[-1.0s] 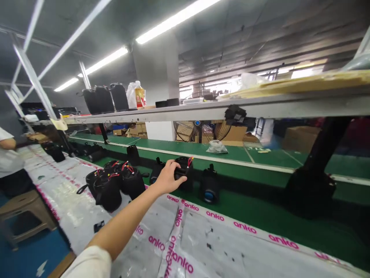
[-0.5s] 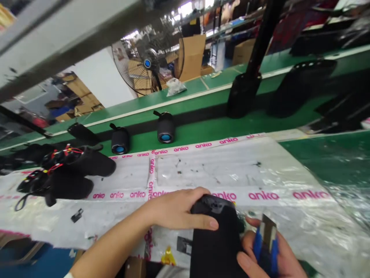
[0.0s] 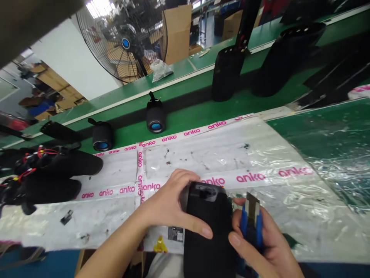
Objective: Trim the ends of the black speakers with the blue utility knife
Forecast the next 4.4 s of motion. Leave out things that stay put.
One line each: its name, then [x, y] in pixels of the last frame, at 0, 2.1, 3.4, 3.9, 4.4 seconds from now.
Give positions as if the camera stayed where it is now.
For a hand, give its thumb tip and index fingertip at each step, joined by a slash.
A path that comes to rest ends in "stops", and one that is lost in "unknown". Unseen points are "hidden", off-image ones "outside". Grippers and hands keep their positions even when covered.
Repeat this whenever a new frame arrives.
black cylindrical speaker: [208, 236] [210, 248] [213, 253] [229, 246] [238, 248]
blue utility knife: [251, 226] [285, 240] hidden [285, 256] [299, 250]
left hand: [212, 241]/[203, 184] [235, 248]/[225, 208] [233, 248]/[221, 202] [218, 222]/[215, 183] [222, 234]/[214, 196]
right hand: [232, 219]/[232, 200] [293, 241]/[262, 217] unknown

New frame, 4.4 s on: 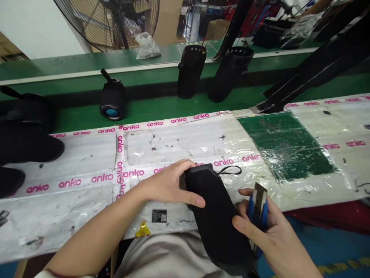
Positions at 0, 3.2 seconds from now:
black cylindrical speaker: [219, 218] [187, 226]
blue utility knife: [258, 211] [234, 217]
left hand: [210, 209]/[199, 178] [199, 217]/[196, 186]
right hand: [233, 204]/[240, 193] [224, 220]/[217, 201]

